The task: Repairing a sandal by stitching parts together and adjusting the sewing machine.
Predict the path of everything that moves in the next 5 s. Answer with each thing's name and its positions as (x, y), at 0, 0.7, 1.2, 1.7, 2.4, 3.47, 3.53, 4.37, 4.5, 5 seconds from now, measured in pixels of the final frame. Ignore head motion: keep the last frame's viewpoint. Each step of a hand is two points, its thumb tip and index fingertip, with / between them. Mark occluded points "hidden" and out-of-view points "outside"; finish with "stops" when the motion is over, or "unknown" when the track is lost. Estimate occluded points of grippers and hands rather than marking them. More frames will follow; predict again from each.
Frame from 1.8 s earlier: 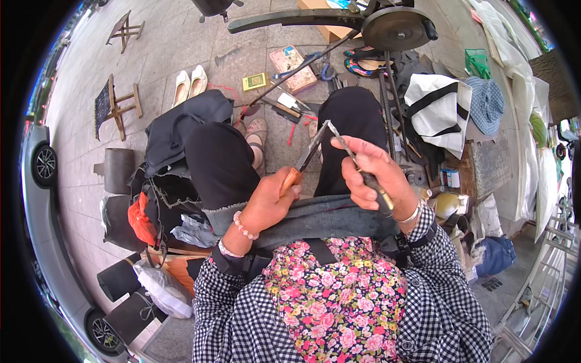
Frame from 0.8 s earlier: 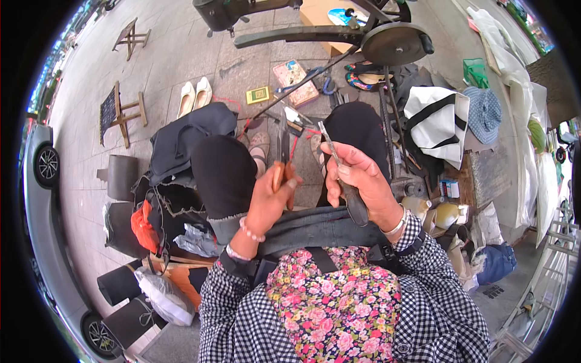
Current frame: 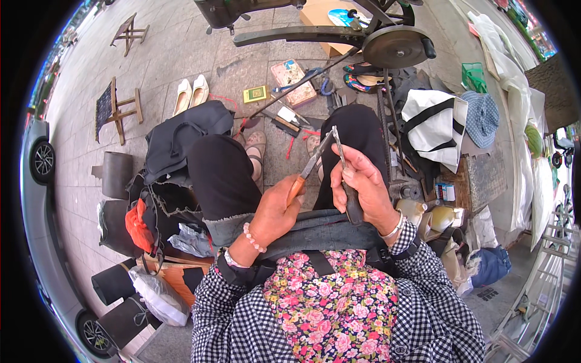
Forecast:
orange-handled pliers: (303, 174) (301, 176) (292, 168) (297, 170) (302, 173) (304, 174) (304, 174) (305, 175) (305, 175) (307, 179)
black and yellow screwdriver: (348, 181) (343, 180) (338, 186) (343, 173) (342, 170) (340, 170) (340, 170) (334, 176) (340, 174) (347, 175)
left hand: (300, 198)/(302, 184) (300, 200)/(298, 188) (301, 191)/(303, 187) (295, 195)/(296, 182) (296, 195)/(298, 179) (300, 196)/(301, 184) (299, 195)/(300, 184) (306, 195)/(305, 190) (310, 198)/(310, 195) (312, 204)/(316, 200)
right hand: (347, 170)/(334, 148) (340, 166)/(324, 149) (329, 168)/(321, 170) (343, 157)/(331, 136) (328, 167)/(336, 135) (322, 172)/(335, 138) (321, 172)/(335, 138) (328, 158)/(324, 136) (339, 150)/(324, 138) (345, 151)/(334, 157)

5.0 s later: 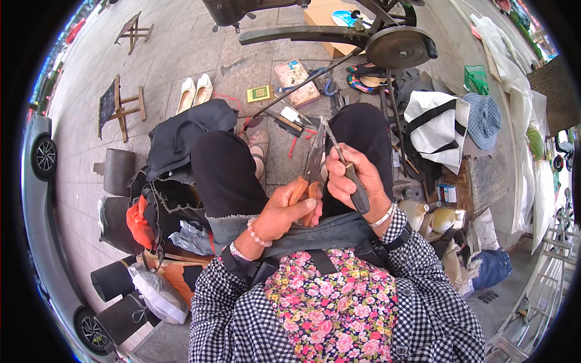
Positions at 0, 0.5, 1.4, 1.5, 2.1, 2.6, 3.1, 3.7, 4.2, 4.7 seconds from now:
orange-handled pliers: (310, 177) (250, 155) (303, 174) (303, 174) (303, 178) (312, 182) (272, 161) (321, 138) (318, 133) (314, 126)
black and yellow screwdriver: (350, 172) (345, 177) (343, 176) (343, 176) (340, 176) (350, 179) (374, 156) (373, 128) (350, 124) (313, 131)
left hand: (315, 201)/(318, 198) (268, 171)/(272, 159) (296, 192)/(298, 174) (297, 193)/(299, 177) (299, 198)/(297, 186) (316, 207)/(317, 203) (285, 176)/(283, 165) (323, 143)/(314, 147) (335, 123)/(345, 123) (310, 148)/(305, 136)
right hand: (348, 149)/(337, 155) (352, 153)/(345, 162) (342, 154)/(336, 129) (341, 156)/(336, 129) (337, 159)/(332, 133) (350, 153)/(332, 136) (381, 133)/(374, 100) (382, 102)/(374, 85) (370, 100)/(364, 81) (339, 113)/(331, 103)

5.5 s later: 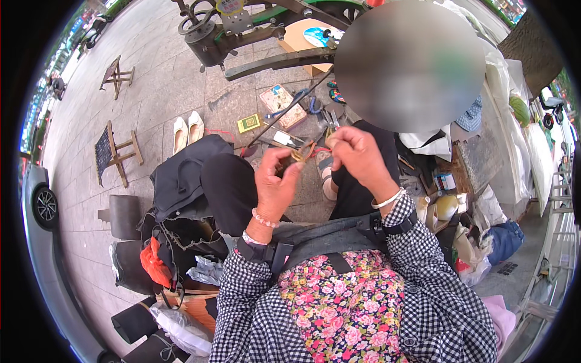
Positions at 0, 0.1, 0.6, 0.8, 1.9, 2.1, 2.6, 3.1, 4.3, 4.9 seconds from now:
black and yellow screwdriver: (298, 157) (288, 153) (300, 163) (323, 164) (326, 162) (337, 166) (309, 159) (321, 166) (287, 172) (303, 175)
left hand: (296, 163)/(292, 151) (290, 160)/(286, 150) (297, 163)/(305, 159) (320, 168)/(325, 160) (324, 168)/(324, 158) (329, 171)/(331, 158) (306, 162)/(315, 157) (324, 174)/(320, 165) (291, 160)/(291, 156) (305, 169)/(303, 166)
right hand: (331, 142)/(328, 146) (319, 155)/(317, 162) (329, 131)/(317, 129) (346, 136)/(336, 137) (348, 139)/(341, 140) (351, 141)/(345, 142) (337, 140)/(330, 133) (337, 140)/(330, 146) (541, 253)/(530, 231) (554, 222)/(546, 199)

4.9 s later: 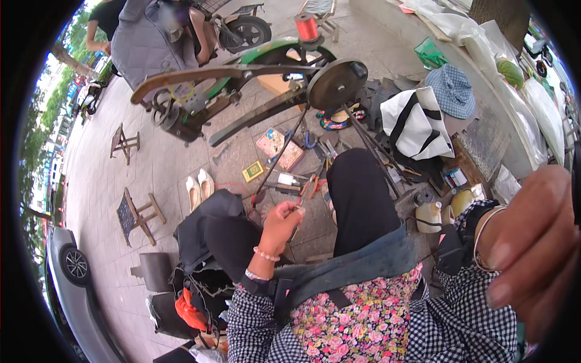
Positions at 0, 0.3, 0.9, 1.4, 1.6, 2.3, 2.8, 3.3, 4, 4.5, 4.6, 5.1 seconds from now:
black and yellow screwdriver: (296, 218) (292, 203) (299, 190) (301, 212) (293, 215) (302, 218) (299, 207) (267, 194) hidden hidden hidden hidden
red thread spool: (307, 28) (307, 28) (307, 28) (307, 28) (307, 28) (307, 28) (307, 28) (307, 28) (307, 28) (307, 28) (307, 28) (295, 35)
left hand: (295, 212)/(295, 209) (299, 202)/(297, 199) (306, 191)/(303, 190) (302, 201)/(305, 199) (297, 205)/(299, 203) (305, 212)/(305, 210) (303, 204)/(300, 197) (272, 187)/(273, 180) (234, 139)/(221, 123) (253, 111)/(254, 105) (248, 117)/(251, 110) (230, 150)/(233, 144)

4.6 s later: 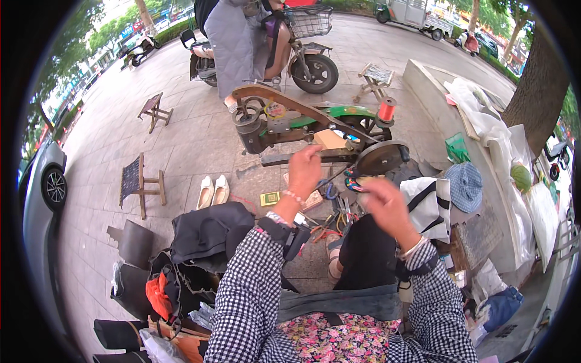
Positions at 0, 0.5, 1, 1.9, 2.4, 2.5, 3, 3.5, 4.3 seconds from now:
red thread spool: (387, 110) (387, 111) (388, 112) (465, 277) (431, 251) (406, 253) (386, 243) (372, 191) (451, 275)
left hand: (316, 154)/(319, 149) (282, 172)/(286, 169) (335, 152)/(327, 121) (447, 281)/(446, 277) (406, 249)/(405, 247) (392, 238)/(390, 237) (372, 228)/(371, 229) (353, 194)/(355, 188) (434, 285)/(431, 281)
right hand: (367, 199)/(367, 186) (381, 115)/(380, 93) (390, 119)/(382, 100) (459, 283)/(471, 271) (435, 251)/(434, 237) (413, 255)/(414, 240) (395, 238)/(390, 224) (383, 190)/(376, 179) (452, 273)/(456, 271)

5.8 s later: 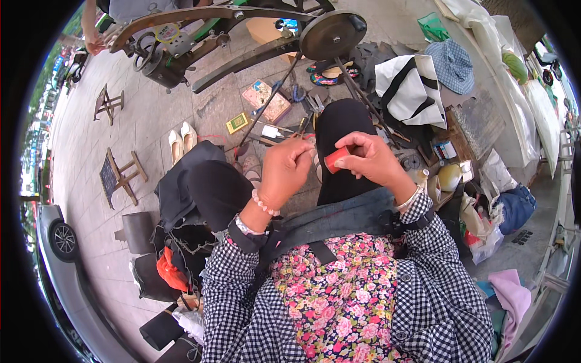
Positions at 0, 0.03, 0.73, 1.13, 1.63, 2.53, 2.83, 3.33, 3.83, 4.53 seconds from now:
red thread spool: (337, 160) (337, 159) (336, 153) (335, 163) (330, 166) (336, 151) (332, 151) (328, 153) (333, 145) (337, 152)
left hand: (309, 153)/(310, 150) (310, 156)/(311, 152) (321, 167)/(326, 166) (306, 162)/(308, 161) (299, 166)/(303, 169) (323, 178)/(324, 183) (328, 178)/(327, 180) (297, 166)/(305, 170) (303, 170)/(307, 174) (292, 170)/(295, 175)
right hand: (339, 161)/(338, 150) (339, 161)/(339, 150) (346, 146)/(341, 141) (340, 161)/(332, 150) (334, 174)/(331, 155) (335, 156)/(342, 143) (336, 150)/(338, 143) (330, 161)/(336, 143) (346, 142)/(341, 141) (338, 159)/(340, 142)

